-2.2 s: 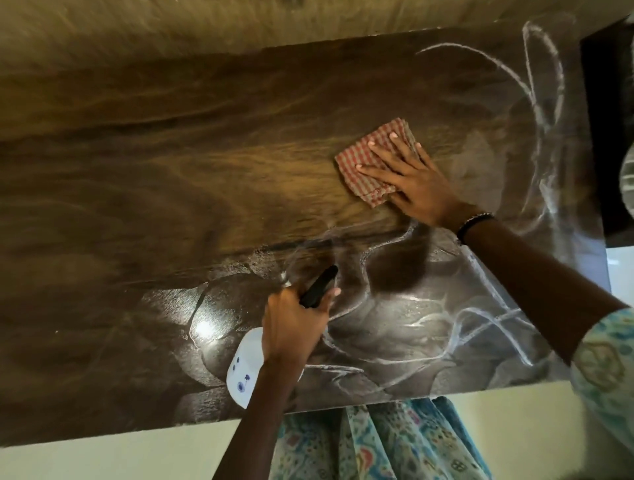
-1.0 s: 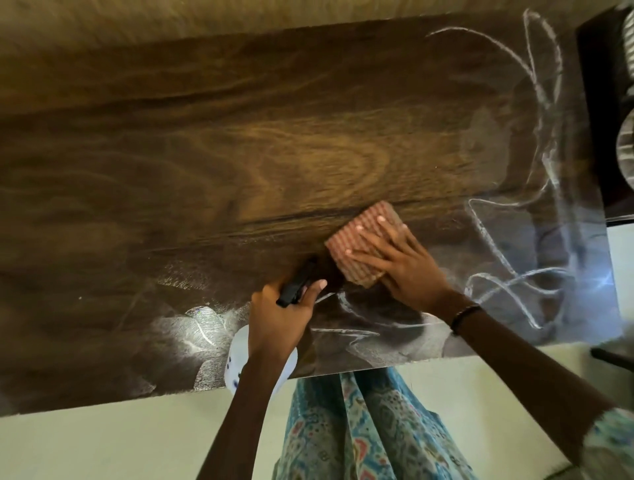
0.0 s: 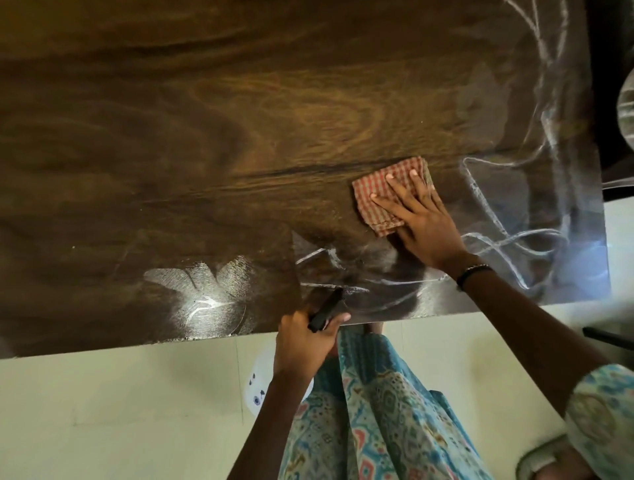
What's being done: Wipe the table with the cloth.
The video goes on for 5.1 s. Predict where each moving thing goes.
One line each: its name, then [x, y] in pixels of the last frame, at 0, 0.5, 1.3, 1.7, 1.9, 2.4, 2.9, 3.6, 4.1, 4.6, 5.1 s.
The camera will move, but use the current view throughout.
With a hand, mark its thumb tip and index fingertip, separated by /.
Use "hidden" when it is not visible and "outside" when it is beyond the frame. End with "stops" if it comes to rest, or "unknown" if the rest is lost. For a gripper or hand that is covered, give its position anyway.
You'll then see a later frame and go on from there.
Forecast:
red checked cloth: [393, 195] [317, 207] [322, 253] [400, 275] [324, 293] [384, 280] [397, 266] [429, 292] [520, 280] [502, 284] [522, 279]
white spray bottle with black trigger: [284, 362] [270, 374] [279, 392] [273, 414] [265, 418] [280, 406] [376, 390] [444, 367] [440, 352] [462, 340] [494, 328]
left hand: [350, 312]/[323, 329] [313, 307]/[298, 301] [326, 330]/[315, 344] [323, 353]/[312, 364] [316, 356]/[303, 370] [334, 345]/[322, 356] [437, 343]/[410, 346] [525, 328]/[495, 326] [513, 307]/[471, 311] [540, 290]/[484, 287] [573, 283]/[521, 274]
right hand: [395, 221]/[377, 195] [314, 247]/[292, 216] [324, 288]/[300, 260] [399, 307]/[383, 276] [326, 332]/[302, 301] [397, 312]/[370, 288] [410, 295]/[381, 276] [445, 360]/[438, 309] [523, 310]/[503, 284] [503, 314]/[486, 286] [519, 310]/[506, 280]

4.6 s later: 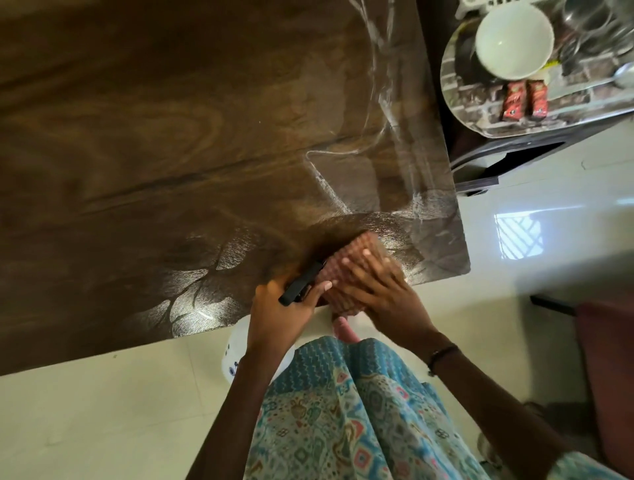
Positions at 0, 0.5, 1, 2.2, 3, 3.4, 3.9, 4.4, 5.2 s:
red checked cloth: [357, 271] [378, 264] [412, 231] [363, 216] [408, 190] [407, 185] [416, 183] [422, 149] [377, 68]
white spray bottle with black trigger: [265, 336] [301, 321] [306, 293] [262, 248] [258, 220] [314, 205] [341, 196] [343, 184] [303, 167]
left hand: [334, 280]/[311, 280] [374, 268]/[347, 262] [371, 241]/[348, 250] [322, 187]/[302, 199] [330, 173]/[311, 185] [387, 154]/[358, 156] [408, 133]/[379, 152] [410, 117]/[376, 143] [347, 99]/[327, 124]
right hand: [360, 300]/[339, 276] [379, 295]/[362, 267] [410, 260]/[397, 228] [372, 246]/[348, 217] [408, 221]/[396, 182] [402, 218]/[391, 177] [406, 220]/[396, 176] [407, 180]/[403, 138] [369, 104]/[357, 63]

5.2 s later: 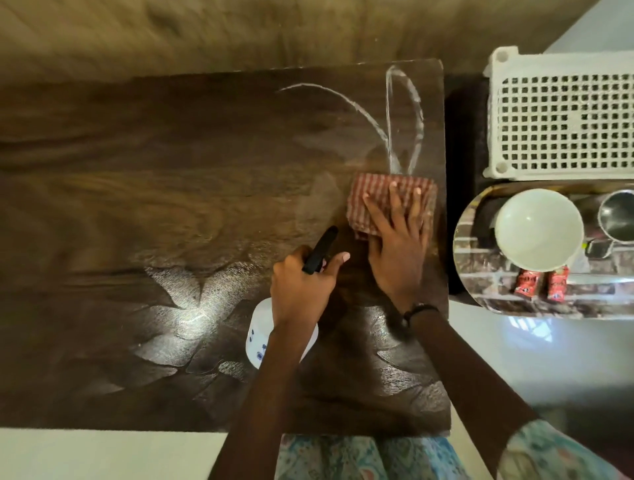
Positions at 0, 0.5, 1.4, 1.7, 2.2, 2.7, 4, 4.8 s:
red checked cloth: [391, 205] [399, 252] [305, 237] [338, 198] [386, 222] [403, 216] [393, 92] [413, 98]
white spray bottle with black trigger: [287, 316] [279, 327] [262, 318] [259, 306] [307, 269] [325, 242] [285, 218] [265, 193]
left hand: [349, 251]/[324, 267] [333, 260]/[310, 279] [304, 237]/[283, 252] [300, 227]/[279, 239] [364, 200]/[332, 218] [402, 181]/[366, 191] [336, 142]/[300, 154] [312, 110]/[275, 121]
right hand: [377, 236]/[372, 196] [391, 285]/[380, 248] [306, 283]/[278, 253] [343, 229]/[320, 200] [384, 256]/[366, 219] [388, 248]/[379, 207] [376, 116]/[371, 77] [401, 126]/[392, 84]

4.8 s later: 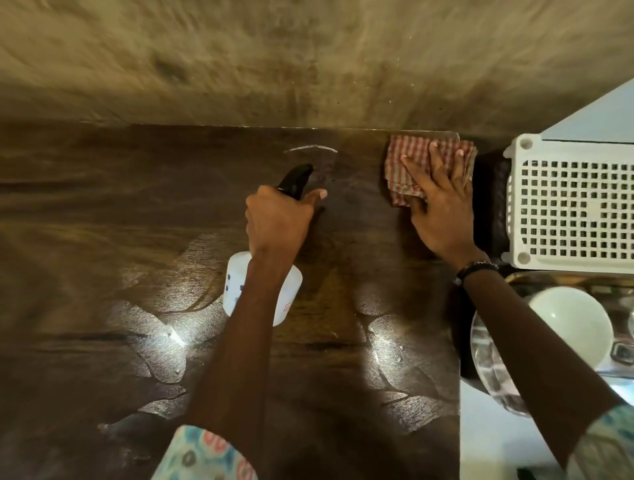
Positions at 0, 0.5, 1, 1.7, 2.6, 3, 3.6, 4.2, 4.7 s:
red checked cloth: [429, 170] [283, 164] [424, 164] [315, 314] [395, 443] outside [195, 328] [5, 247] [120, 320]
white spray bottle with black trigger: [267, 266] [228, 281] [177, 336] [157, 414] outside outside outside outside outside
left hand: [325, 184]/[283, 186] [286, 192]/[235, 195] [234, 258]/[221, 246] [220, 339]/[202, 330] outside outside [10, 407]/[30, 386] outside outside
right hand: [415, 196]/[408, 154] [274, 194]/[264, 170] [402, 188]/[410, 148] [318, 350]/[297, 315] [375, 474]/[381, 423] outside [171, 347]/[176, 310] outside [94, 345]/[115, 304]

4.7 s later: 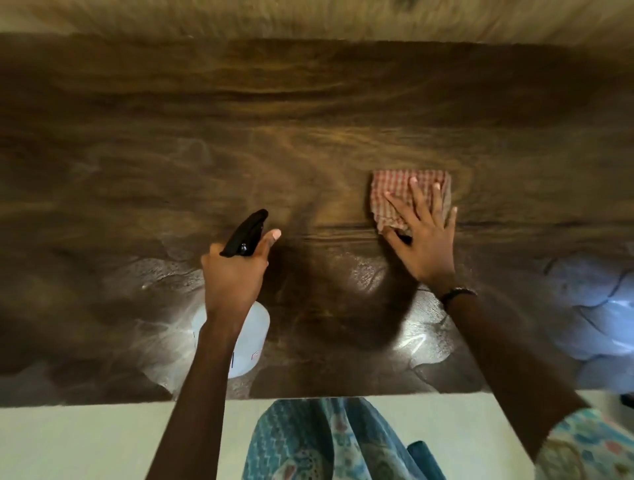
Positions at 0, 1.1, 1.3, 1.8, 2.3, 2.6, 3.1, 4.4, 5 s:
red checked cloth: [410, 201] [227, 301] [189, 204] [282, 67] [65, 65] [33, 191] [84, 363] [197, 252] [104, 313]
white spray bottle with black trigger: [234, 315] [166, 374] [134, 328] [91, 253] [32, 301] [8, 335] outside [4, 348] outside
left hand: [279, 229]/[241, 240] [167, 288]/[142, 304] [131, 236]/[104, 254] [58, 145]/[50, 163] outside outside outside outside outside
right hand: [384, 226]/[390, 194] [197, 366]/[168, 328] [168, 253]/[153, 218] [231, 81]/[240, 46] [8, 98]/outside outside [70, 396]/[27, 400] [150, 302]/[138, 267] [78, 348]/[41, 347]

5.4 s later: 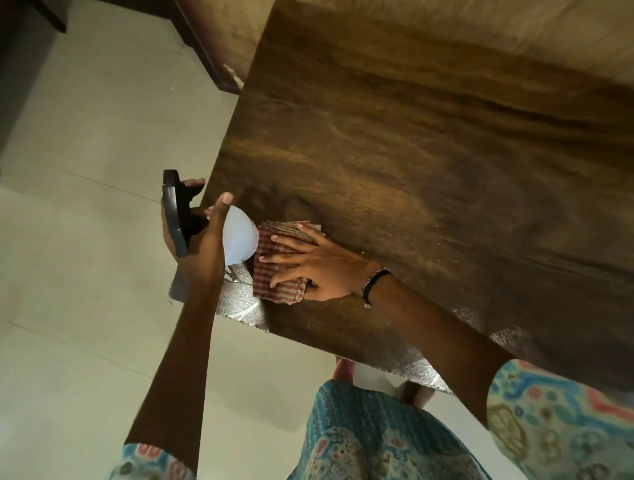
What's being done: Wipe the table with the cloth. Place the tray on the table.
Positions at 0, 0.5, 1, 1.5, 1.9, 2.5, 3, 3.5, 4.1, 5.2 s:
brick-patterned tray with bowl, cups, spoon and sachets: hidden hidden hidden outside outside outside outside outside outside [486, 234]
left hand: [224, 194]/[182, 178] [337, 285]/[290, 285] [585, 313]/[595, 301] outside outside outside outside outside outside [462, 204]/[444, 203]
right hand: [298, 292]/[268, 277] [403, 303]/[385, 271] outside outside outside outside outside outside outside outside

